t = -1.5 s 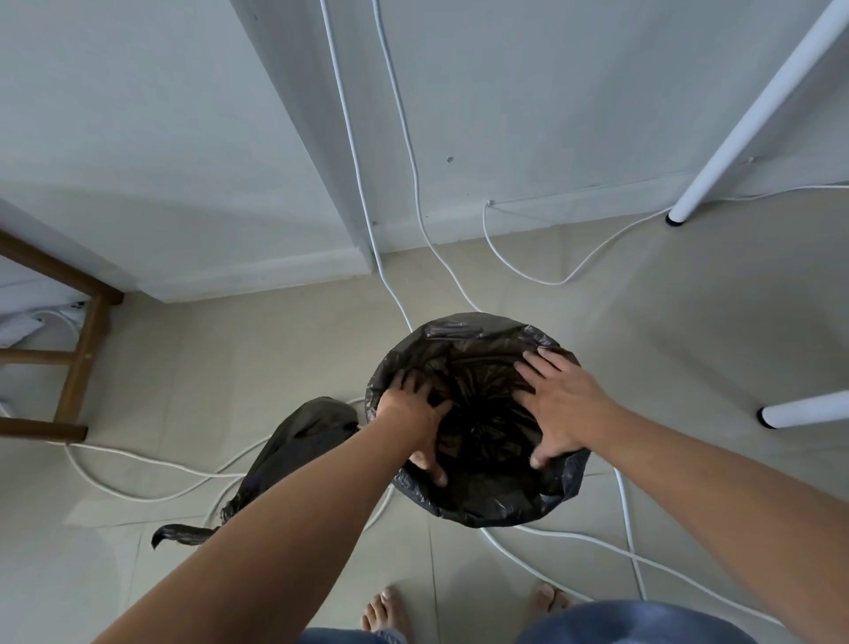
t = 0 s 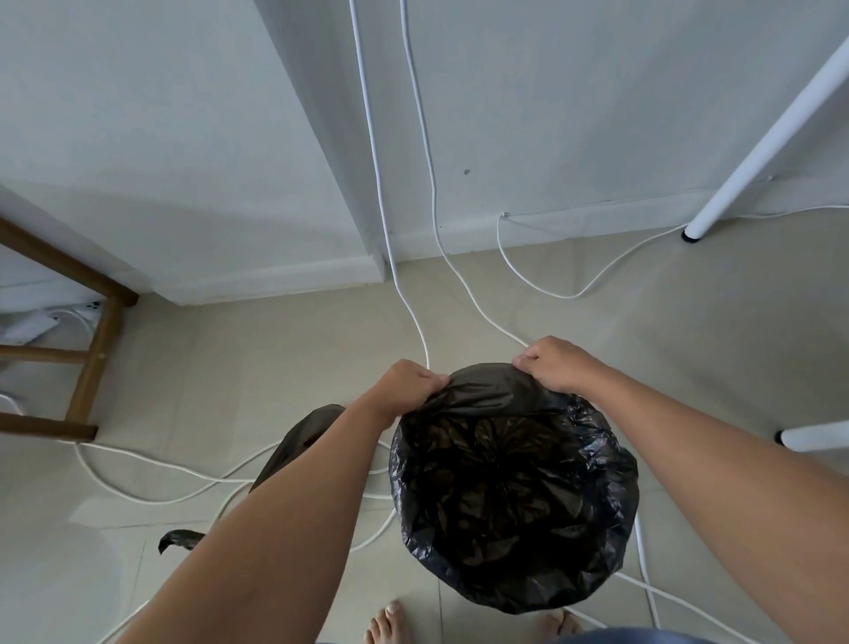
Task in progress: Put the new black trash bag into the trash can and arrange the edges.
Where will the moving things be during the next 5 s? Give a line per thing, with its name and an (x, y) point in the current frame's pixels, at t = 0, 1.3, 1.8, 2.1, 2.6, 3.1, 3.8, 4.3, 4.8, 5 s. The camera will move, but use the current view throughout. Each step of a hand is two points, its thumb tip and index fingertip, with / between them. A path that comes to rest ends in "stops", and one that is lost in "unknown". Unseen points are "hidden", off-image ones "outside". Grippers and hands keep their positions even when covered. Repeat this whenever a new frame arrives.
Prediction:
trash can lined with an open black trash bag: (513, 489) (516, 488) (509, 488) (509, 482) (510, 495) (505, 499) (517, 501) (522, 505) (523, 509) (525, 489)
left hand: (449, 379)/(436, 399) (452, 367)/(447, 385) (450, 376)/(452, 375) (445, 364)/(448, 378) (441, 388)/(443, 390) (443, 396)/(438, 400) (506, 371)/(507, 376) (492, 359)/(496, 361) (495, 380)/(494, 387) (468, 373)/(468, 381)
right hand: (514, 357)/(535, 384) (503, 351)/(514, 368) (511, 368)/(510, 370) (516, 347)/(515, 355) (530, 372)/(518, 372) (535, 362)/(541, 355) (549, 385)/(550, 396) (569, 400)/(564, 393) (541, 403)/(536, 393) (515, 378)/(511, 361)

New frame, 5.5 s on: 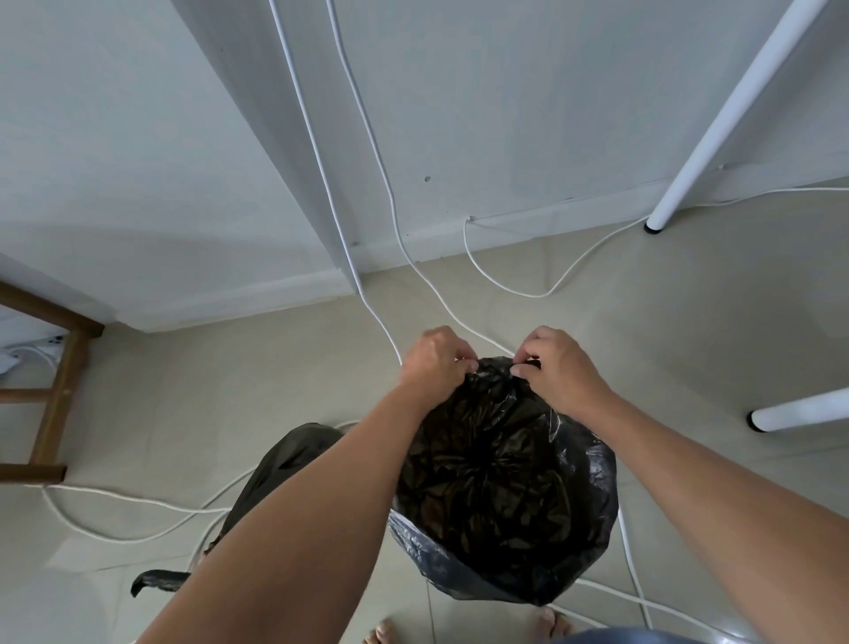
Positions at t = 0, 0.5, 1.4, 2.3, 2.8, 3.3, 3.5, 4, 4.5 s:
trash can lined with an open black trash bag: (501, 481) (503, 477) (498, 495) (521, 488) (522, 494) (526, 500) (528, 498) (525, 508) (520, 475)
left hand: (474, 360)/(474, 357) (454, 354)/(456, 354) (429, 358)/(438, 360) (444, 380)/(440, 396) (447, 338)/(453, 331) (494, 367)/(497, 372) (494, 362)/(496, 371) (496, 382)/(500, 380) (450, 392)/(439, 390)
right hand: (511, 369)/(516, 367) (522, 347)/(518, 352) (522, 348)/(518, 355) (532, 354)/(540, 368) (525, 345)/(522, 348) (532, 367)/(534, 374) (533, 359)/(533, 369) (524, 378)/(540, 384) (529, 365)/(530, 347)

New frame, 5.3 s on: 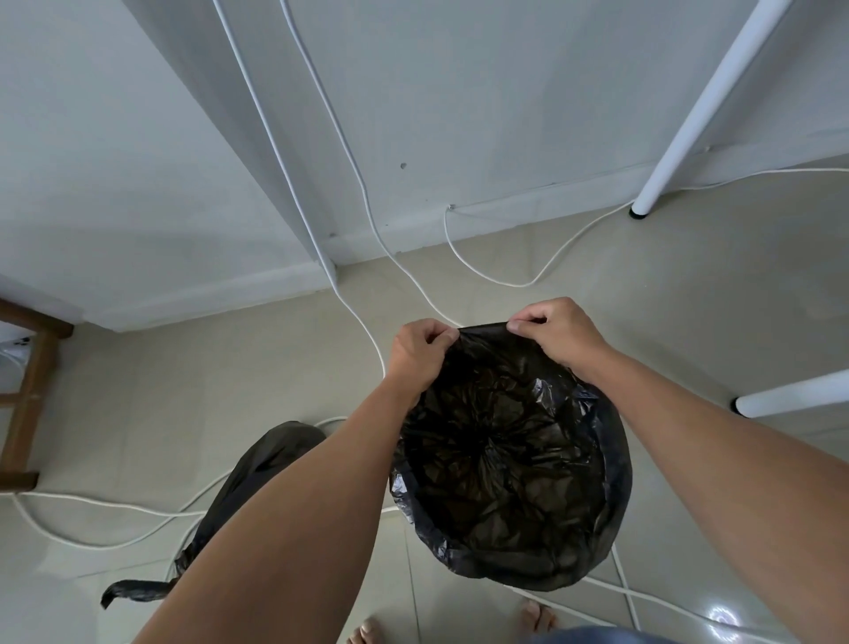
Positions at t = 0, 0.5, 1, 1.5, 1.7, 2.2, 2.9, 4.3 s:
trash can lined with an open black trash bag: (509, 457) (511, 480) (508, 494) (508, 494) (508, 492) (514, 490) (505, 492) (514, 495)
left hand: (453, 331)/(456, 341) (455, 354)/(454, 355) (466, 382)/(458, 378) (465, 365)/(445, 367) (482, 333)/(475, 322) (477, 361)/(483, 360) (481, 349)/(481, 349) (505, 352)/(506, 361)
right hand: (508, 324)/(505, 326) (514, 345)/(514, 344) (512, 384)/(519, 374) (524, 361)/(536, 343) (552, 353)/(580, 360) (551, 382)/(564, 370) (553, 364)/(557, 364) (564, 377)/(562, 379)

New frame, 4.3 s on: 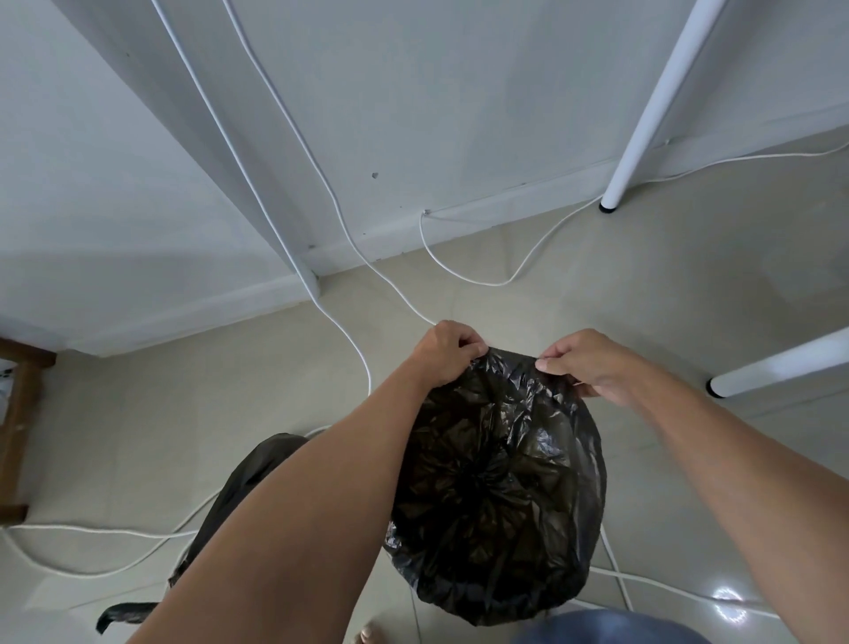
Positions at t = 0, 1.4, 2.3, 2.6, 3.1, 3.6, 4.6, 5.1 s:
trash can lined with an open black trash bag: (495, 486) (518, 454) (510, 469) (508, 462) (517, 460) (516, 460) (514, 465) (510, 456)
left hand: (481, 349)/(482, 357) (485, 327)/(482, 313) (491, 346)/(485, 352) (473, 342)/(464, 352) (528, 337)/(528, 325) (520, 328)/(521, 337) (535, 347)/(541, 351) (459, 320)/(442, 310)
right hand: (537, 369)/(536, 371) (536, 362)/(550, 355) (547, 378)/(553, 370) (532, 359)/(539, 359) (574, 386)/(587, 386) (588, 397)/(582, 389) (610, 438)/(612, 425) (595, 430)/(606, 426)

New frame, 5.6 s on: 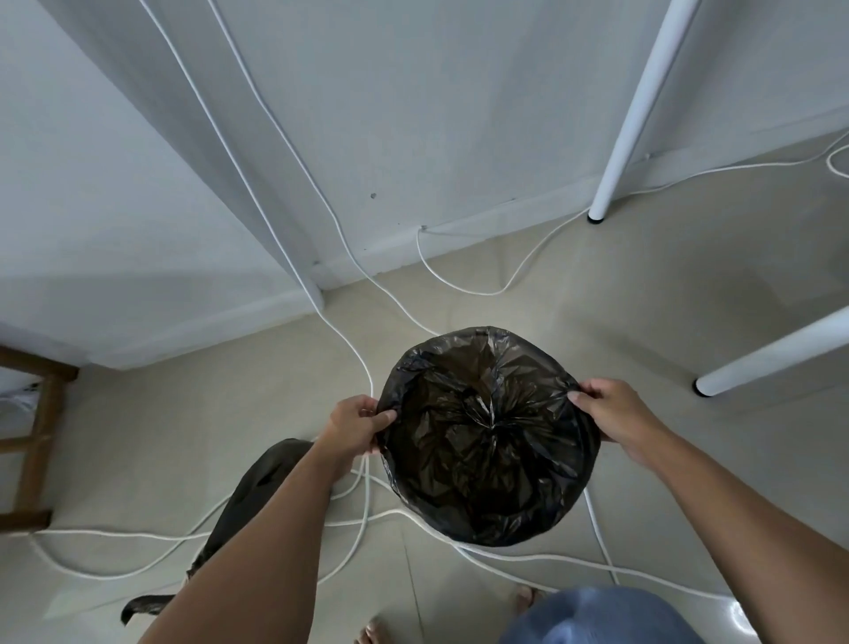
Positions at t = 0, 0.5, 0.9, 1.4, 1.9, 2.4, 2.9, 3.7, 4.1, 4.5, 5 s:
trash can lined with an open black trash bag: (488, 436) (477, 421) (477, 415) (481, 410) (481, 410) (481, 410) (481, 410) hidden hidden hidden hidden
small tied black trash bag: (257, 494) (257, 494) (257, 494) (257, 494) (257, 494) (257, 494) (221, 531) hidden hidden hidden hidden
left hand: (392, 417)/(385, 420) (385, 413)/(381, 415) (386, 412)/(375, 414) (296, 428)/(276, 424) (83, 620)/(66, 554) outside/(157, 566) (170, 540)/(187, 525) unknown
right hand: (567, 393)/(564, 400) (543, 377)/(542, 374) (534, 357)/(545, 364) (487, 347)/(517, 320) (195, 546)/(237, 444) (245, 575)/(264, 512) (265, 520)/(281, 471) unknown

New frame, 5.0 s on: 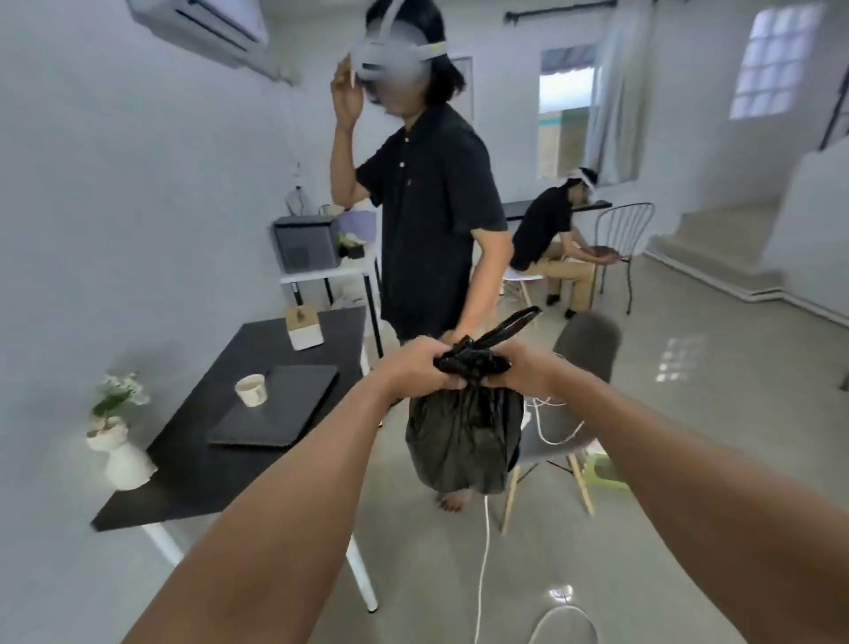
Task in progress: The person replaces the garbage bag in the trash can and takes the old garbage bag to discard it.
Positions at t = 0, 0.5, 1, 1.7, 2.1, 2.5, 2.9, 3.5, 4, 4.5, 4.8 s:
small tied black trash bag: (464, 425) (808, 510) outside hidden hidden hidden hidden hidden hidden hidden hidden
left hand: (462, 386)/(458, 382) outside outside unknown
right hand: (486, 384)/(484, 376) outside outside unknown

